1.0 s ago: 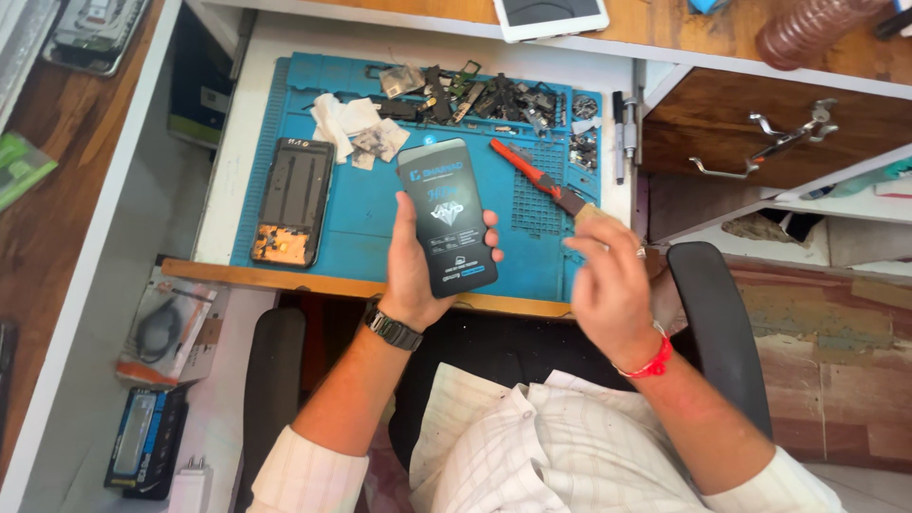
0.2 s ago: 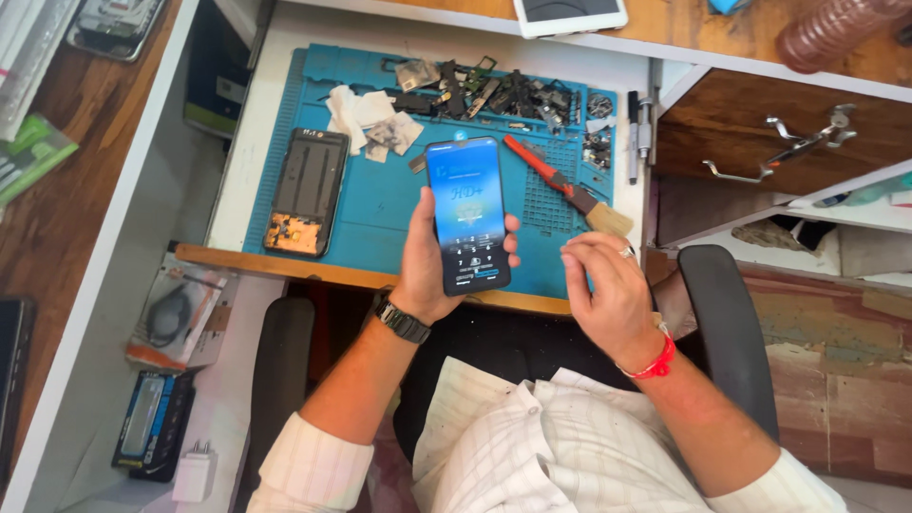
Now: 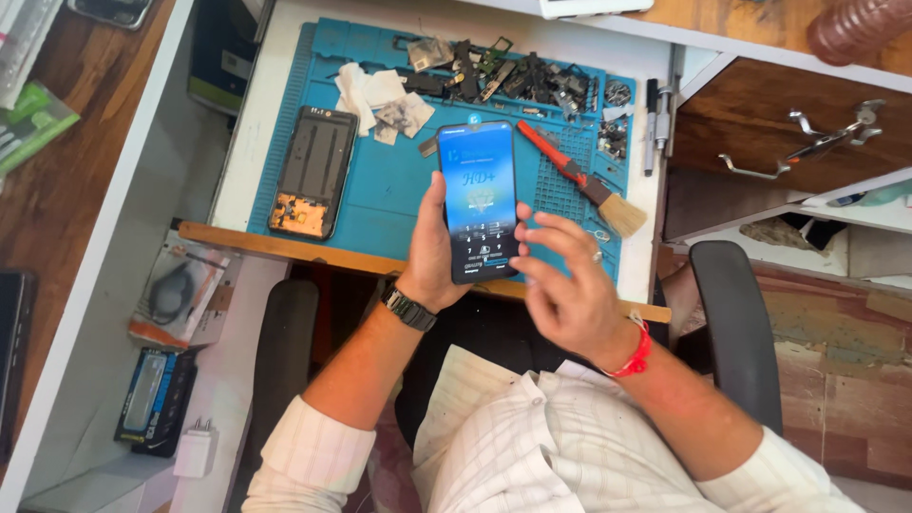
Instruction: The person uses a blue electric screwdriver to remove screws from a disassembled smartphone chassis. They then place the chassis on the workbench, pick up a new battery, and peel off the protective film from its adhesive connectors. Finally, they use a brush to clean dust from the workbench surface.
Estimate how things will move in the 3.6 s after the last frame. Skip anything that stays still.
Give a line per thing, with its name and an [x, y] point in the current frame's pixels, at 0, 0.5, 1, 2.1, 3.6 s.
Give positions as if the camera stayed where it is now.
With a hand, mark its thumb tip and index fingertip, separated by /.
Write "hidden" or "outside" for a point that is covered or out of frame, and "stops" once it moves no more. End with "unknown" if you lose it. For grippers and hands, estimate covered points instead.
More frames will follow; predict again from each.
left hand: [431, 172]/[509, 187] [430, 171]/[504, 184] [432, 170]/[508, 186] [446, 173]/[525, 197] [431, 166]/[508, 187]
right hand: [539, 273]/[524, 259] [511, 277]/[493, 266] [507, 271]/[512, 237] [514, 265]/[540, 210] [515, 257]/[504, 243]

